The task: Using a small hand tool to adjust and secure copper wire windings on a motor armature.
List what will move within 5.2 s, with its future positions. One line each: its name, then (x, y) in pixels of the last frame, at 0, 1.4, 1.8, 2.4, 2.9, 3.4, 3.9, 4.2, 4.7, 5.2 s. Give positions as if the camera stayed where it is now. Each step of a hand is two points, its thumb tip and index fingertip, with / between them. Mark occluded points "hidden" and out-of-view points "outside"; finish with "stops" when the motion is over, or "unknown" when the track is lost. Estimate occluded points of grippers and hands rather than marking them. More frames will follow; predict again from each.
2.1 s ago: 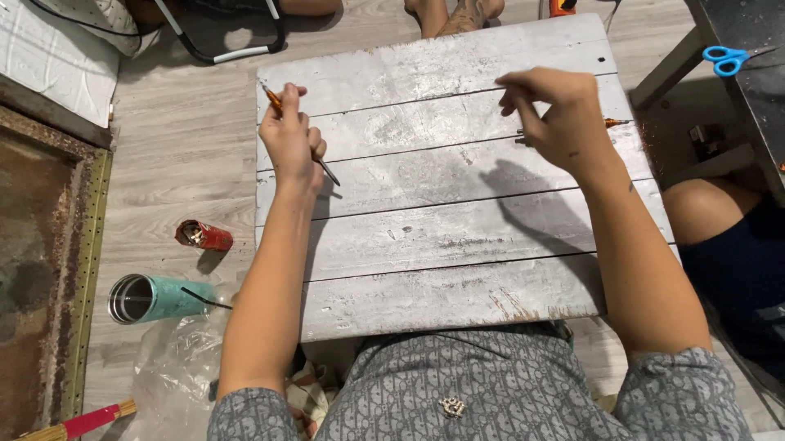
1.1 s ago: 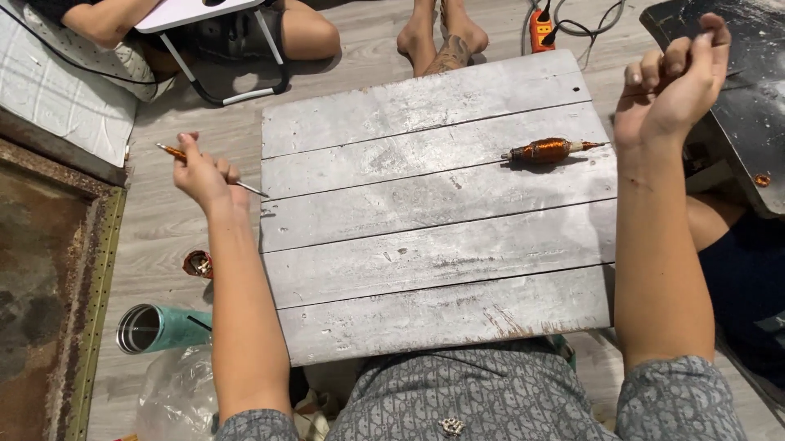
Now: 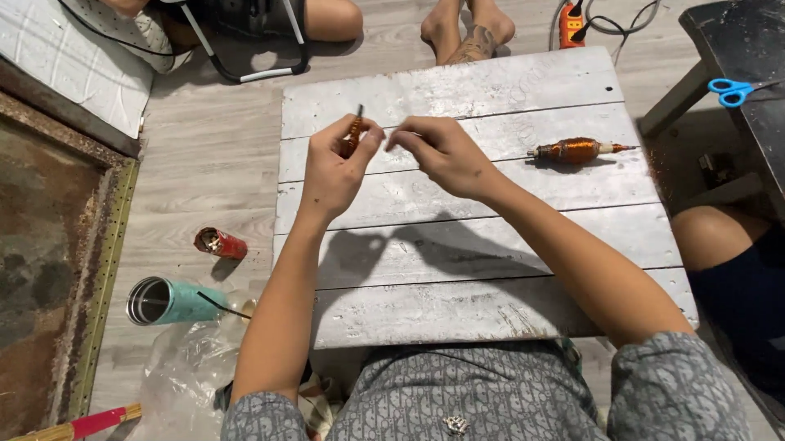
thin metal rod wound with copper wire: (352, 137) (424, 232) (393, 159) (421, 201) (415, 175) (406, 162) (419, 214) (413, 174) (422, 195) (416, 189)
left hand: (378, 129)/(383, 140) (415, 220)/(426, 241) (388, 161)/(401, 187) (419, 199)/(427, 220) (414, 174)/(419, 204) (405, 167)/(412, 192) (424, 215)/(420, 236) (412, 175)/(422, 190) (419, 197)/(422, 213) (417, 192)/(418, 206)
right hand: (401, 129)/(389, 143) (434, 167)/(424, 176) (442, 182)/(437, 202) (449, 179)/(447, 185) (441, 203)/(425, 198) (452, 203)/(432, 195) (450, 191)/(441, 194) (442, 204)/(433, 210) (454, 195)/(453, 204) (444, 199)/(439, 204)

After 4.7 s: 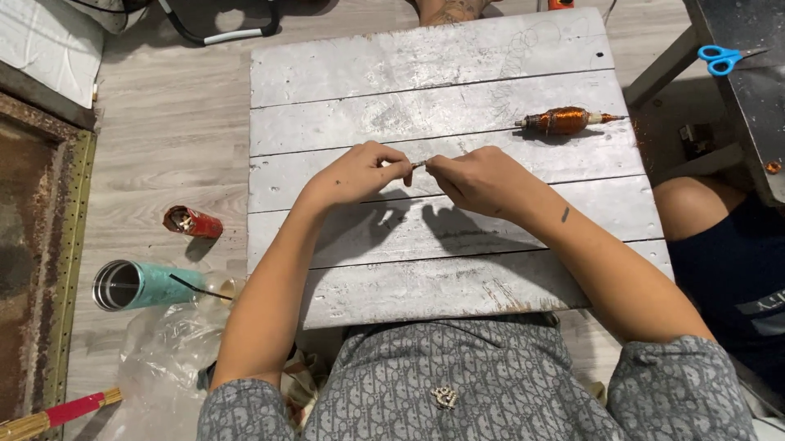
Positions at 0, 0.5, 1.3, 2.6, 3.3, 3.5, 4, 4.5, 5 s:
thin metal rod wound with copper wire: (407, 165) (401, 159) (416, 192) (404, 159) (407, 154) (410, 172) (410, 166) (401, 155) (409, 168)
left hand: (405, 168)/(408, 184) (402, 162)/(404, 177) (416, 192)/(418, 204) (405, 163)/(405, 179) (405, 158)/(405, 175) (408, 171)/(412, 188) (408, 168)/(401, 187) (399, 160)/(393, 179) (409, 172)/(404, 184)
right hand: (442, 164)/(440, 174) (432, 169)/(425, 175) (436, 162)/(432, 170) (444, 165)/(426, 161) (445, 170)/(427, 167) (449, 166)/(431, 162) (442, 185)/(426, 188) (441, 172)/(427, 174) (439, 173)/(436, 184)

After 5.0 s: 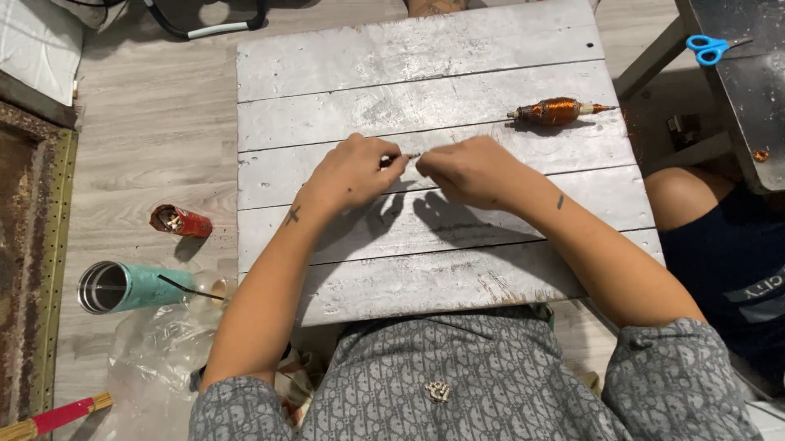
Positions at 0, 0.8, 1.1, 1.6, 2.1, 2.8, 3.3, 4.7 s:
thin metal rod wound with copper wire: (400, 158) (404, 149) (403, 154) (411, 166) (412, 174) (401, 149) (399, 143) (393, 142)
left hand: (400, 161)/(395, 174) (406, 154)/(400, 171) (402, 158)/(392, 182) (407, 173)/(406, 190) (407, 176)/(408, 192) (391, 152)/(406, 166) (390, 146)/(403, 163) (395, 139)/(386, 170)
right hand: (430, 163)/(428, 174) (440, 164)/(426, 172) (444, 158)/(429, 155) (443, 148)/(428, 145) (436, 147)/(430, 152) (431, 160)/(423, 165) (431, 160)/(412, 164) (429, 159)/(414, 163)

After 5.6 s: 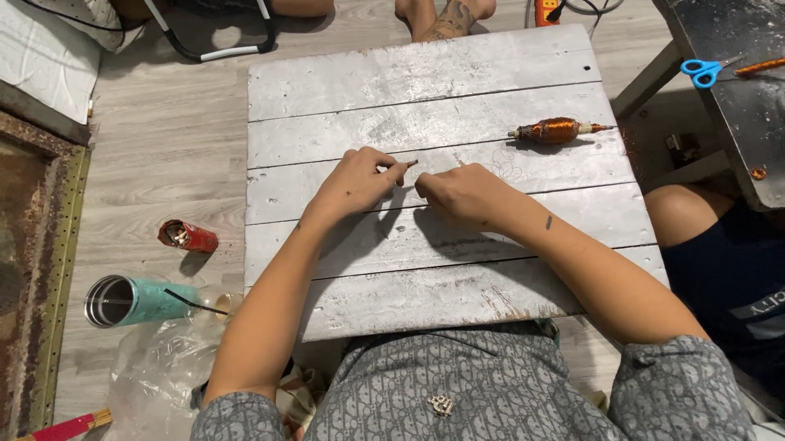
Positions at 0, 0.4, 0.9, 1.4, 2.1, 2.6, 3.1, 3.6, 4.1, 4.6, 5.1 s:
thin metal rod wound with copper wire: (400, 165) (400, 160) (401, 159) (398, 153) (415, 201) (401, 165) (396, 149) (391, 142) (419, 206) (405, 170) (402, 165)
left hand: (394, 175)/(400, 190) (396, 167)/(398, 183) (400, 163)/(405, 173) (394, 156)/(404, 171) (412, 203)/(417, 213) (400, 173)/(396, 189) (399, 149)/(393, 175) (392, 143)/(394, 168) (417, 207)/(419, 219) (406, 172)/(404, 194) (403, 166)/(400, 185)
right hand: (432, 185)/(425, 189) (430, 178)/(425, 182) (427, 174)/(425, 181) (430, 179)/(422, 184) (444, 166)/(435, 170) (438, 177)/(440, 185) (436, 174)/(435, 177) (433, 169)/(431, 173) (438, 168)/(434, 177) (432, 178)/(423, 181) (432, 193)/(422, 196)

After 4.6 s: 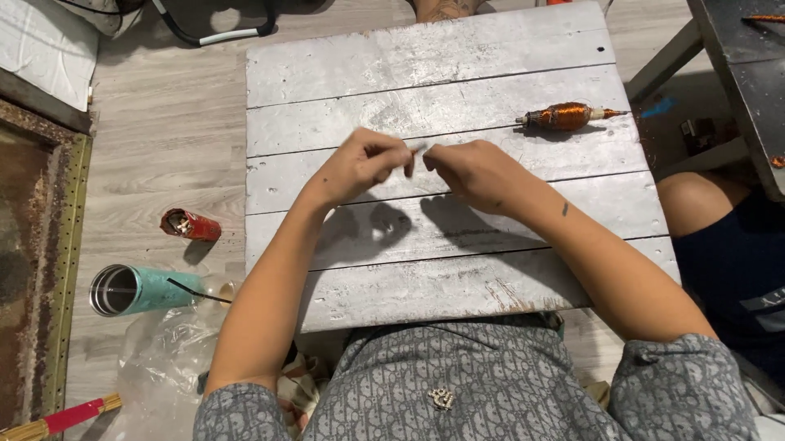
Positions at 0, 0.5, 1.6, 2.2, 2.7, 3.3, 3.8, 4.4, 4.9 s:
thin metal rod wound with copper wire: (408, 152) (406, 147) (415, 190) (403, 173) (404, 164) (403, 141) (409, 143) (416, 161) (405, 134)
left hand: (409, 154)/(407, 178) (406, 148)/(404, 168) (410, 194)/(407, 207) (410, 179)/(408, 194) (407, 173)/(406, 182) (401, 147)/(403, 165) (402, 142)/(401, 170) (419, 165)/(405, 188) (405, 133)/(399, 163)
right hand: (437, 161)/(429, 164) (437, 177)/(427, 179) (438, 155)/(440, 163) (441, 166)/(436, 173) (439, 172)/(430, 174) (446, 175)/(426, 176) (442, 178)/(430, 177) (446, 158)/(436, 163) (443, 159)/(438, 163)

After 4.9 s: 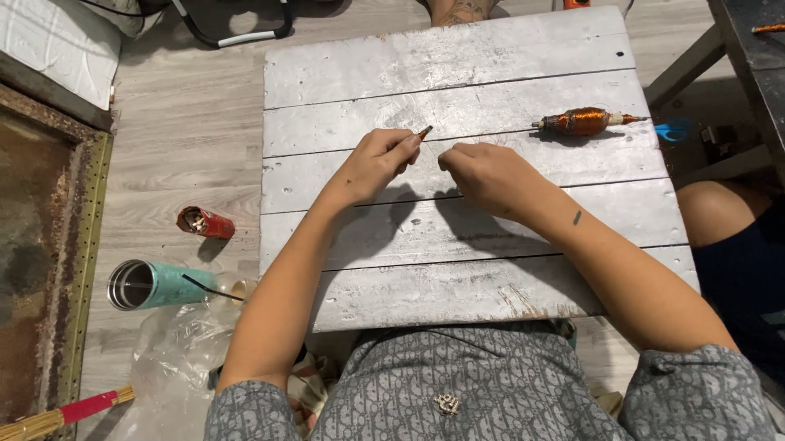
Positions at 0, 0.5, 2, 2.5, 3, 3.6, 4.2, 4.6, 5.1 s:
thin metal rod wound with copper wire: (417, 137) (386, 114) outside hidden hidden (239, 116) (213, 88) (247, 91) (325, 30)
left hand: (417, 136)/(411, 166) (407, 103)/(404, 119) outside unknown
right hand: (454, 162)/(449, 166) (494, 104)/(470, 85) (584, 58)/(570, 72) (593, 62)/(581, 74) (568, 62)/(563, 73) (651, 61)/(641, 74) (667, 34)/(667, 22) (703, 33)/(711, 15) outside

